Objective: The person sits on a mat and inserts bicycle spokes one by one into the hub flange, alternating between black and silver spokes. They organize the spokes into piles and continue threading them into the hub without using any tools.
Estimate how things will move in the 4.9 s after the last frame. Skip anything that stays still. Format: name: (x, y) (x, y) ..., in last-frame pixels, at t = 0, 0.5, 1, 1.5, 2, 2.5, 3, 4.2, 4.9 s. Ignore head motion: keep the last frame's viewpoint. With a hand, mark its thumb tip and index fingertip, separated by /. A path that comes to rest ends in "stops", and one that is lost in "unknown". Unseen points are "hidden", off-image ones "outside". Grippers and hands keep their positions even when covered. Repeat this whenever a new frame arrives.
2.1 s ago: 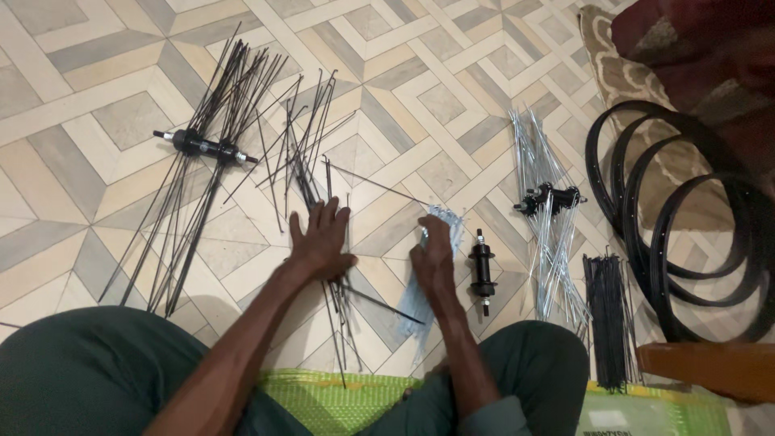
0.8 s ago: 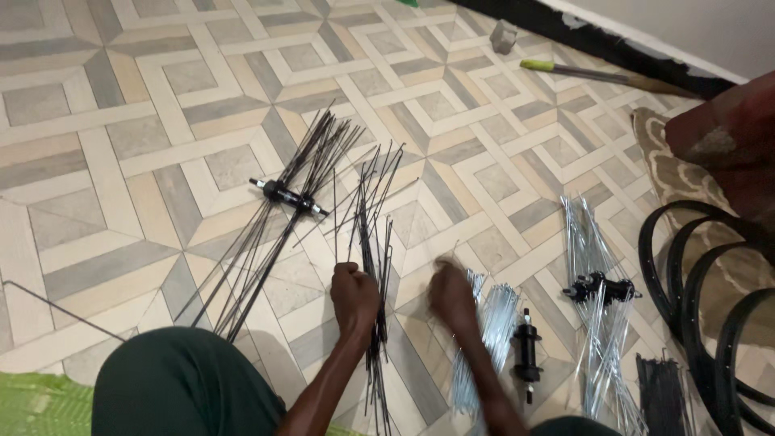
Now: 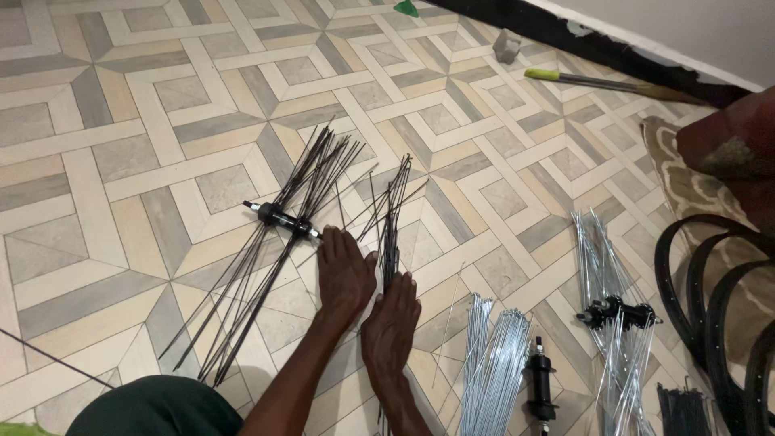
bundle of black spokes: (389, 285) (386, 291) (387, 287) (400, 318) (401, 313) (404, 320) (417, 306) (439, 326) (432, 344)
hub laced with black spokes: (285, 222) (299, 244) (239, 216) stops
left hand: (374, 252)/(342, 231) (361, 266)/(353, 257) (322, 234)/(309, 222) (394, 362)/(367, 334) (404, 368)/(392, 354) (410, 365)/(397, 348) (423, 341)/(409, 317) (430, 343)/(432, 328) (438, 356)/(433, 341)
right hand: (381, 296)/(400, 275) (383, 288)/(385, 273) (374, 244)/(377, 238) (389, 281)/(414, 255) (389, 271)/(410, 260) (399, 285)/(407, 287) (409, 292)/(408, 276) (426, 322)/(452, 286) (405, 343)/(441, 301)

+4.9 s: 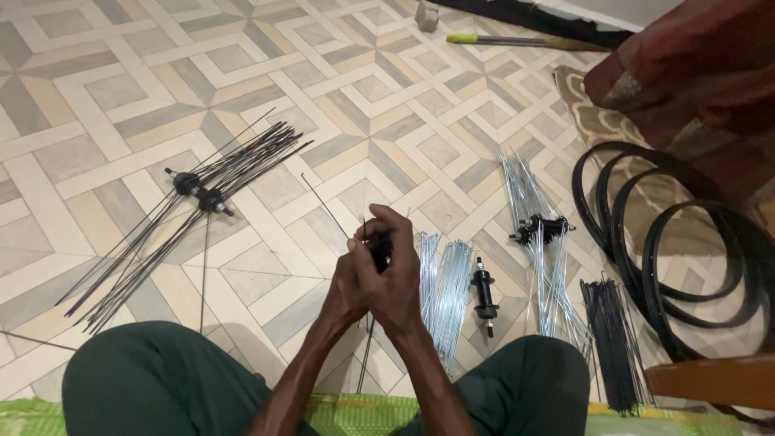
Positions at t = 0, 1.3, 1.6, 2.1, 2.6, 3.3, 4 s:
bundle of black spokes: (378, 251) (325, 237) (334, 233) (302, 227) (297, 231) (348, 248) (370, 241)
single black spoke: (327, 210) (327, 210) (327, 210) (323, 221) (354, 208) hidden hidden
single black spoke: (364, 357) (387, 333) (349, 243) hidden hidden hidden hidden
left hand: (390, 268)/(386, 261) (349, 219)/(343, 256) (359, 219)/(355, 225) (326, 207)/(331, 226) (326, 203)/(318, 229) (373, 242)/(374, 254) (300, 217)/(294, 201)
right hand: (350, 244)/(373, 205) (379, 327)/(392, 307) (357, 284)/(355, 266) (354, 248)/(355, 237) (356, 275)/(355, 262) (338, 271)/(338, 264) (351, 259)/(347, 267)

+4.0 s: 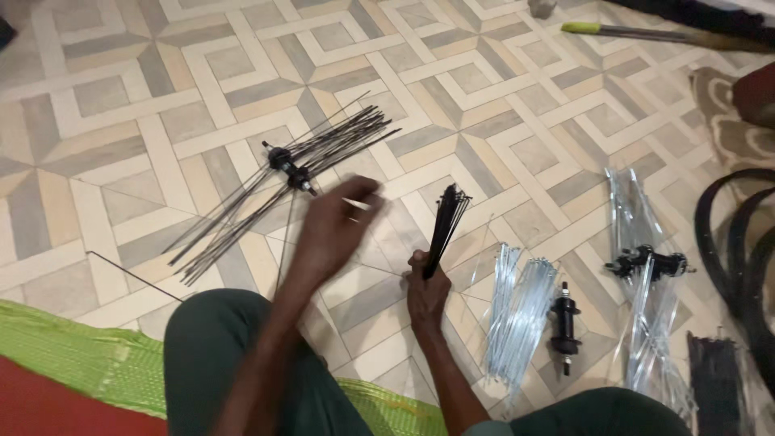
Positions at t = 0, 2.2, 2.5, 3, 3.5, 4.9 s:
bundle of black spokes: (441, 240) (443, 248) (420, 238) (428, 242) (668, 286) hidden
black bicycle hub: (564, 326) (564, 326) (564, 326) (564, 326) (564, 326) (524, 283)
left hand: (376, 209)/(372, 191) (288, 194)/(278, 162) (402, 254)/(402, 253) (387, 242)/(385, 246) (387, 245)/(385, 247) (419, 248)/(426, 273)
right hand: (418, 256)/(411, 262) (422, 262)/(412, 276) (419, 266)/(405, 278) (414, 276)/(417, 279) (657, 326)/(652, 317) (518, 278)/(528, 264)

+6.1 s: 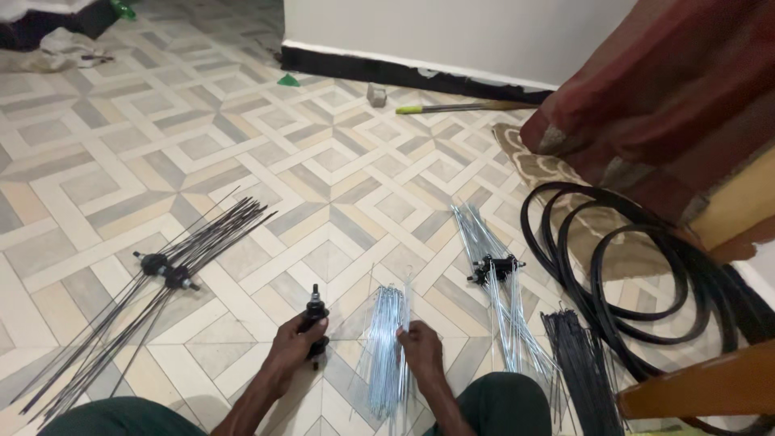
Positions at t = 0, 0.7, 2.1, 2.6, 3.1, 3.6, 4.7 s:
black bicycle hub: (315, 327) (317, 326) (329, 312) (323, 315) (317, 314) (314, 314) (322, 322)
handful of silver spokes: (406, 327) (393, 336) (386, 345) (379, 354) (432, 286) (410, 276) (435, 271)
left hand: (326, 321)/(328, 324) (328, 321)/(325, 319) (330, 316)/(330, 302) (325, 319)/(328, 304) (321, 317)/(328, 296) (322, 315)/(330, 298) (327, 318)/(343, 304)
right hand: (398, 333)/(404, 331) (387, 333)/(387, 322) (373, 343)/(374, 336) (362, 360)/(364, 349) (414, 284)/(418, 270) (392, 274)/(397, 264) (422, 263)/(425, 245)

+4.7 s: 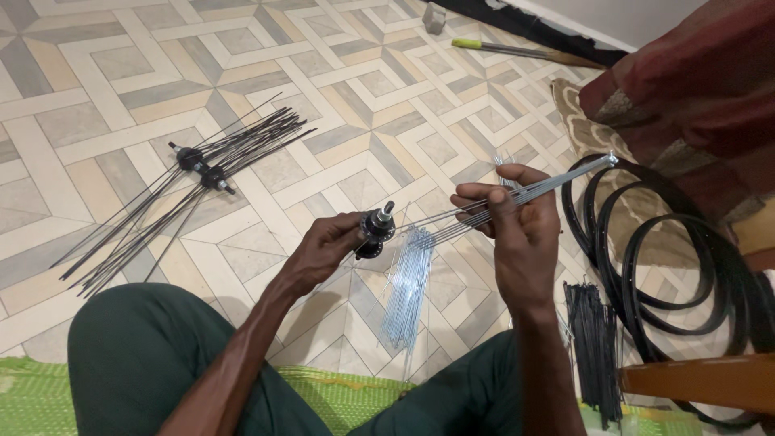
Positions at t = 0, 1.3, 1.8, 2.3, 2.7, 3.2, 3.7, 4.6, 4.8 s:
black bicycle hub: (375, 231) (383, 236) (366, 201) (428, 153) (424, 157) (434, 171) (434, 172) (434, 185) (433, 187)
handful of silver spokes: (509, 200) (445, 192) (537, 187) (479, 237) (423, 281) (649, 154) (613, 150) (579, 141) (573, 146)
left hand: (367, 231)/(383, 221) (374, 237)/(390, 228) (364, 208)/(365, 192) (411, 159)/(422, 143) (412, 163)/(421, 144) (420, 178)/(428, 162) (418, 179)/(426, 161) (417, 194)/(422, 177) (417, 195)/(422, 179)
right hand: (499, 189)/(501, 171) (445, 224)/(433, 205) (527, 180)/(534, 161) (473, 235)/(467, 216) (417, 268)/(410, 263) (620, 142)/(626, 128) (578, 140)/(588, 125) (530, 150)/(522, 156) (534, 155)/(525, 158)

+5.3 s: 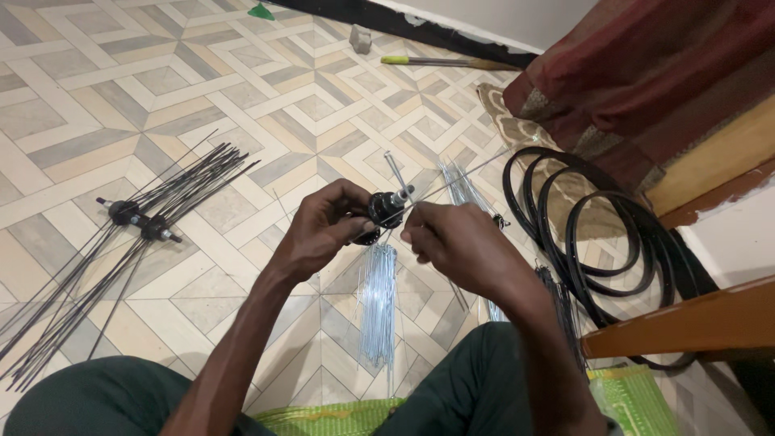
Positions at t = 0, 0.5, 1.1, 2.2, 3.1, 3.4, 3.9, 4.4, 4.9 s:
black bicycle hub: (383, 213) (363, 194) (373, 194) (375, 197) (355, 187) (355, 186) (353, 188) (360, 191) (360, 195)
handful of silver spokes: (421, 224) (494, 169) (483, 177) (447, 177) (338, 241) (342, 244) (339, 247) stops
handful of silver spokes: hidden hidden hidden hidden (404, 313) (438, 283) (467, 227) (493, 177) (447, 197)
left hand: (367, 224)/(370, 207) (357, 205)/(355, 185) (363, 205)/(364, 184) (364, 209)/(366, 189) (345, 198)/(350, 178) (344, 192)/(352, 171) (345, 191)/(356, 173) (349, 195)/(360, 178) (351, 200)/(361, 183)
right hand: (412, 228)/(413, 235) (464, 182)/(462, 170) (451, 180)/(453, 169) (391, 246)/(410, 193) (400, 291)/(409, 291) (439, 275)/(435, 274) (444, 232)/(445, 219) (470, 173)/(487, 152) (432, 202)/(428, 182)

